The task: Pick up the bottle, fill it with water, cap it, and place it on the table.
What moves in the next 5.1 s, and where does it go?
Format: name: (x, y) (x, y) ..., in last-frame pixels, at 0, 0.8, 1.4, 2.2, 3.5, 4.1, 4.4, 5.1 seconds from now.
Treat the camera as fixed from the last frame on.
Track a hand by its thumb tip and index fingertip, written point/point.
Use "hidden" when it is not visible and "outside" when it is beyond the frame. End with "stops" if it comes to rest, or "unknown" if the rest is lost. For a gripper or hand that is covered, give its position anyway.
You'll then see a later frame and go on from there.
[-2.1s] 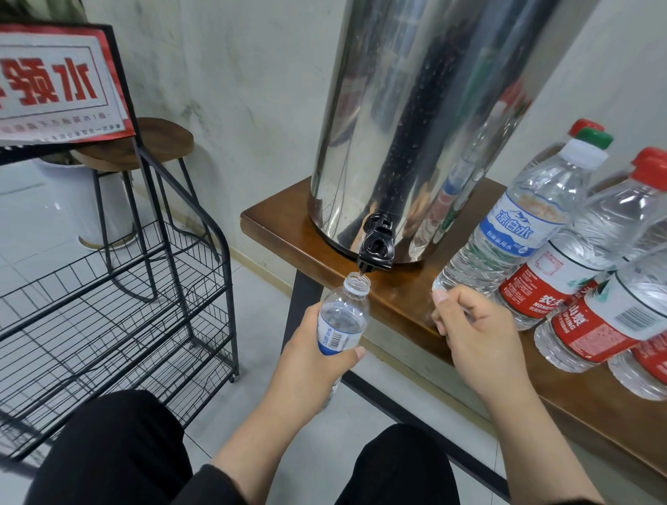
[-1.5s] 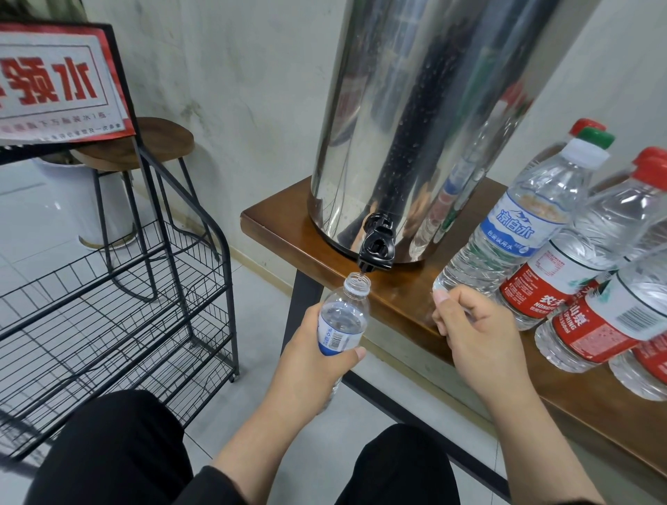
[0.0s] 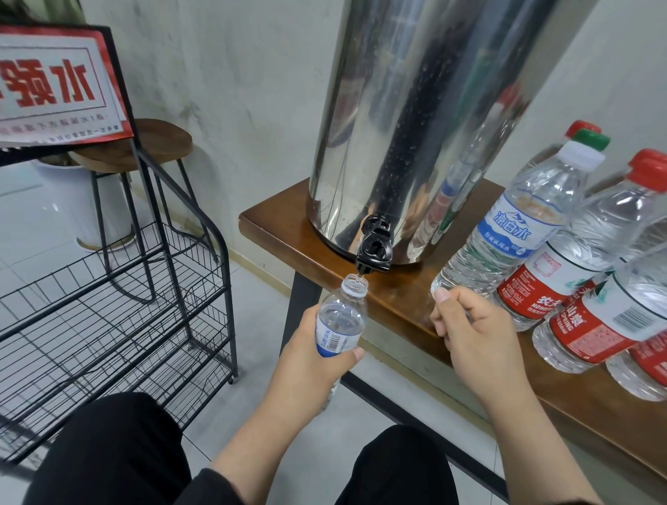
right hand: (439, 293)/(444, 331) (437, 291)/(433, 323) (434, 291)/(423, 322) (438, 280)/(423, 272) (379, 236)/(355, 230) (386, 232)/(353, 230) (387, 231)/(351, 230) (382, 236)/(351, 234)

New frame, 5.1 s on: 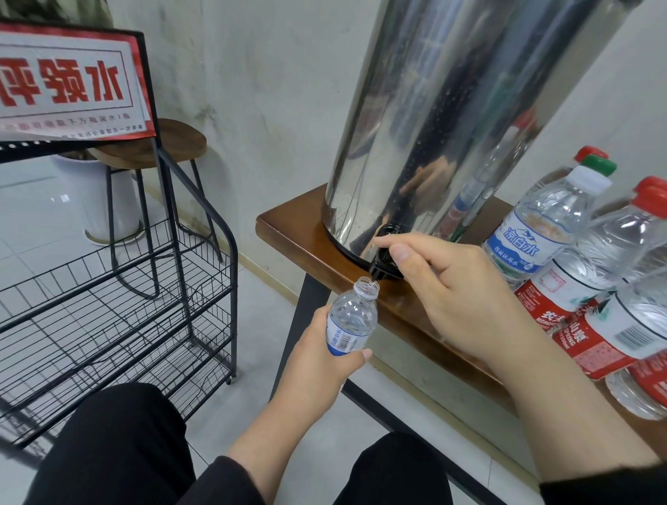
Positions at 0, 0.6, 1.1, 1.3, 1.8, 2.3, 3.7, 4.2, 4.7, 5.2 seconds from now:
clear bottle with blue label and barcode: (347, 333) (348, 333) (348, 333) (348, 333) (347, 331) (347, 331) (351, 339) (350, 371) (350, 388) (347, 388)
white bottle cap: hidden (427, 275) (427, 275) (428, 274) (428, 275) (428, 275) hidden (420, 319) (401, 324) (396, 315)
black dispenser tap lever: (387, 258) (390, 258) (389, 256) (388, 257) (386, 259) (389, 258) (413, 223) stops
left hand: (369, 351)/(347, 308) (370, 351)/(348, 308) (369, 350)/(347, 306) (369, 350)/(347, 305) (369, 350)/(347, 306) (369, 349)/(347, 304) (373, 361)/(354, 312) (380, 400)/(359, 338) (382, 412)/(365, 340) (382, 415)/(368, 345)
right hand: (401, 244)/(370, 241) (381, 269)/(369, 239) (390, 261)/(371, 239) (397, 254)/(371, 240) (405, 243)/(373, 234) (378, 275)/(369, 239) (468, 253)/(437, 248) (384, 320)/(395, 305) (358, 323)/(373, 310) (381, 319)/(370, 301)

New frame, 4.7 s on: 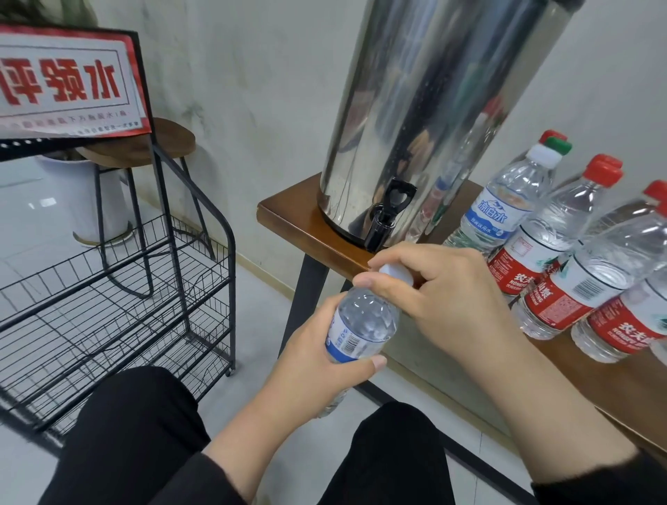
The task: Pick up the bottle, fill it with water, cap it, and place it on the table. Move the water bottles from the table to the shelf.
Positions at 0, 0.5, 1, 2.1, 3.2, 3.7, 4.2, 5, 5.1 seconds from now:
clear bottle with blue label and barcode: (352, 342) (351, 337) (365, 342) (506, 366) (359, 286) (263, 217) outside outside outside
white bottle cap: (395, 276) (391, 268) (419, 266) (600, 274) (380, 178) (266, 72) outside outside outside
blue-label water bottle with white cap: (498, 210) (498, 210) (498, 210) (498, 210) (483, 221) (338, 179) (134, 119) (71, 255) (64, 260)
left hand: (381, 359)/(363, 301) (381, 358)/(367, 301) (402, 359)/(389, 301) (566, 383)/(564, 324) (396, 277)/(373, 238) (315, 196)/(281, 172) outside outside outside
right hand: (360, 273)/(370, 270) (378, 272)/(368, 260) (409, 261)/(399, 261) (616, 272)/(566, 267) (469, 206)/(533, 172) unknown

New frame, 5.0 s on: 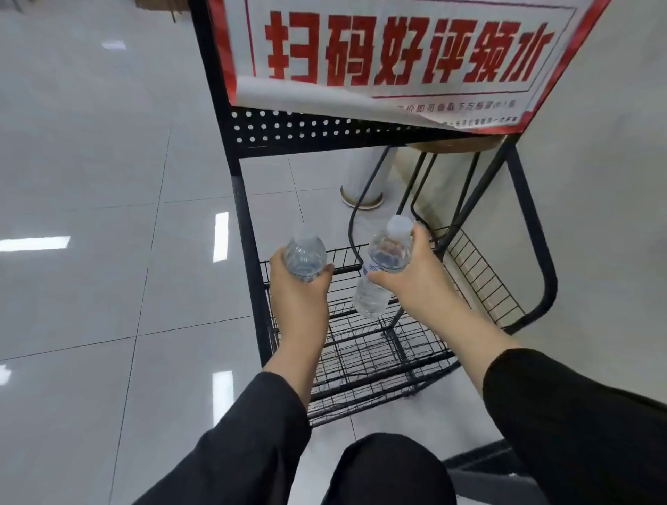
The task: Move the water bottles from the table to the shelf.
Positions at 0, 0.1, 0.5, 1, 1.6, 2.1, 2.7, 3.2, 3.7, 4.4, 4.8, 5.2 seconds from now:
clear bottle with blue label and barcode: (304, 262) (300, 266) (299, 273) (296, 272) (296, 263) (297, 258) (294, 252) (291, 251) stops
white bottle cap: (303, 234) (297, 239) (297, 252) (293, 247) (292, 241) (293, 241) (291, 230) (289, 227) hidden hidden hidden hidden
blue-label water bottle with white cap: (382, 268) (371, 266) (346, 269) (341, 268) (339, 263) (337, 260) (326, 248) (328, 251) hidden hidden hidden hidden
left hand: (332, 262)/(296, 245) (326, 263)/(292, 250) (315, 269)/(288, 256) (306, 270)/(278, 253) (314, 255)/(267, 238) (303, 240)/(284, 231) (297, 231)/(288, 224) (296, 231)/(282, 210) (325, 205)/(317, 186) unknown
right hand: (367, 273)/(396, 231) (358, 272)/(385, 230) (334, 281)/(356, 242) (330, 266)/(350, 245) (329, 251)/(345, 231) (329, 241)/(343, 221) (320, 227)/(330, 217) (315, 231)/(332, 208) (362, 219)/(377, 206) unknown

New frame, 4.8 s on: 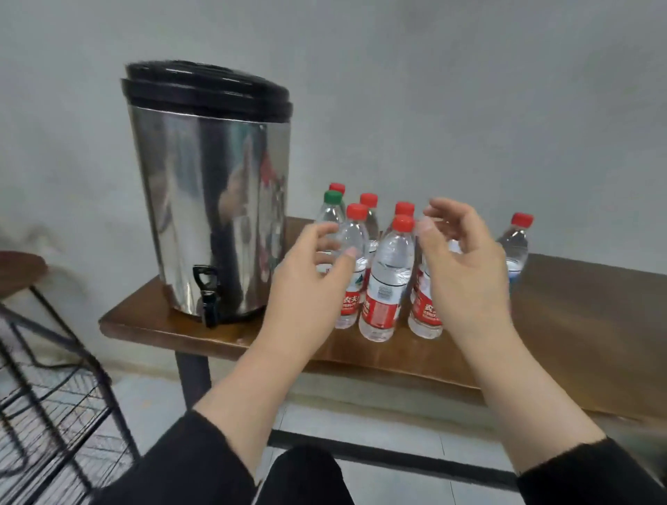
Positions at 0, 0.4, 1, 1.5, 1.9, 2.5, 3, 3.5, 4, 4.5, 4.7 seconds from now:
red-label water bottle with red cap: (389, 280) (389, 280) (395, 280) (389, 294) (165, 351) outside outside outside outside outside outside
red-label water bottle with red cap: (429, 292) (429, 292) (443, 283) (442, 290) (235, 340) outside outside outside outside outside outside
left hand: (352, 246)/(345, 227) (416, 256)/(384, 217) (423, 269)/(388, 237) (426, 270)/(374, 236) (177, 326)/(126, 314) outside outside outside outside outside outside
right hand: (422, 218)/(426, 200) (442, 264)/(482, 239) (431, 278)/(458, 253) (426, 289)/(453, 248) (197, 373)/(224, 298) outside outside outside outside outside outside

